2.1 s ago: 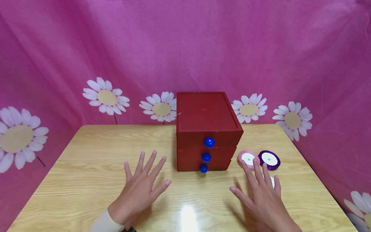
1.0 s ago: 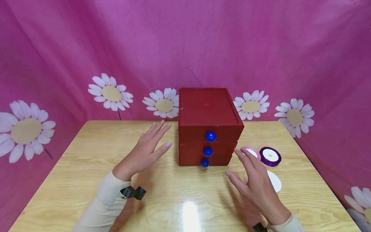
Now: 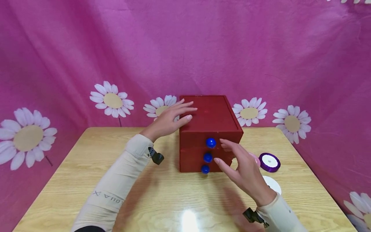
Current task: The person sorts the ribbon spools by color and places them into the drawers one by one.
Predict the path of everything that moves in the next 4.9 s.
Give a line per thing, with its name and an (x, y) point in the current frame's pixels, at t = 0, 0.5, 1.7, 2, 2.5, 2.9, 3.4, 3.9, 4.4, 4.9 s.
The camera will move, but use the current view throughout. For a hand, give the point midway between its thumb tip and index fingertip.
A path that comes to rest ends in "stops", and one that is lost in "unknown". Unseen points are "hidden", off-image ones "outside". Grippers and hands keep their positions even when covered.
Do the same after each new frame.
right hand: (219, 150) (212, 146) (210, 144) (210, 145) (211, 147) (211, 148) (211, 150) (211, 151) (212, 153) (212, 154)

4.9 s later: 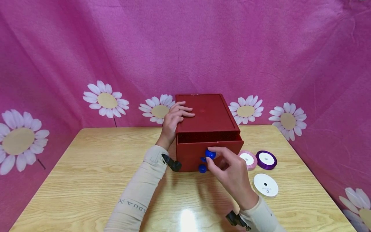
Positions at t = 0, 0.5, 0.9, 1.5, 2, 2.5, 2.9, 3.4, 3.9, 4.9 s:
red drawer with blue knob: (209, 146) (209, 147) (210, 148) (210, 149) (210, 150) (211, 151) (211, 152) stops
right hand: (209, 154) (209, 156) (210, 158) (210, 160) (210, 162) (211, 163) (212, 165) (212, 167) (212, 168) (212, 170)

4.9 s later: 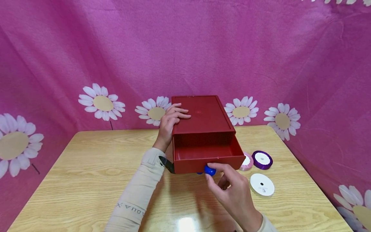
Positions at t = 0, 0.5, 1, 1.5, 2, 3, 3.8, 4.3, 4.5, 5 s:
right hand: (209, 170) (209, 172) (210, 173) (210, 174) (211, 176) (211, 179) (212, 179) (214, 179) (216, 179) (230, 183)

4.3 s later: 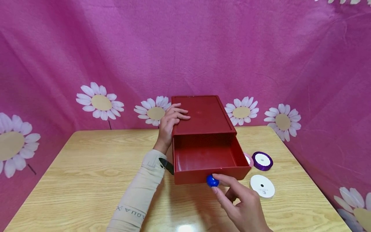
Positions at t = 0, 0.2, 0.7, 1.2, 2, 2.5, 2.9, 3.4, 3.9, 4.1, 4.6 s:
right hand: (214, 181) (217, 182) (231, 185) (242, 185) (255, 178) (256, 179) stops

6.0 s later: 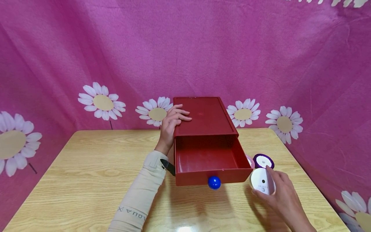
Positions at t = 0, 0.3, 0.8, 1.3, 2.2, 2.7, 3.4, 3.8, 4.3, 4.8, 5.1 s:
white spool of cream ribbon: (263, 182) (264, 181) (264, 175) (266, 165) (267, 155) (264, 146) (251, 138) (240, 138) (227, 140) (223, 143) (221, 145)
right hand: (260, 177) (260, 176) (262, 172) (264, 164) (262, 156) (260, 149) (247, 142) (236, 142) (225, 143) (220, 147) (218, 149)

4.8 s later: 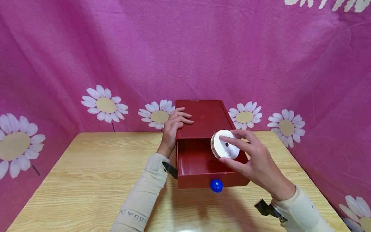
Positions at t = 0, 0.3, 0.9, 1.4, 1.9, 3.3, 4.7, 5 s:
white spool of cream ribbon: (225, 146) (223, 147) (220, 151) (218, 154) (217, 155) (215, 163) stops
right hand: (223, 149) (220, 151) (218, 155) (217, 156) (216, 156) (216, 155) (230, 158) (231, 170)

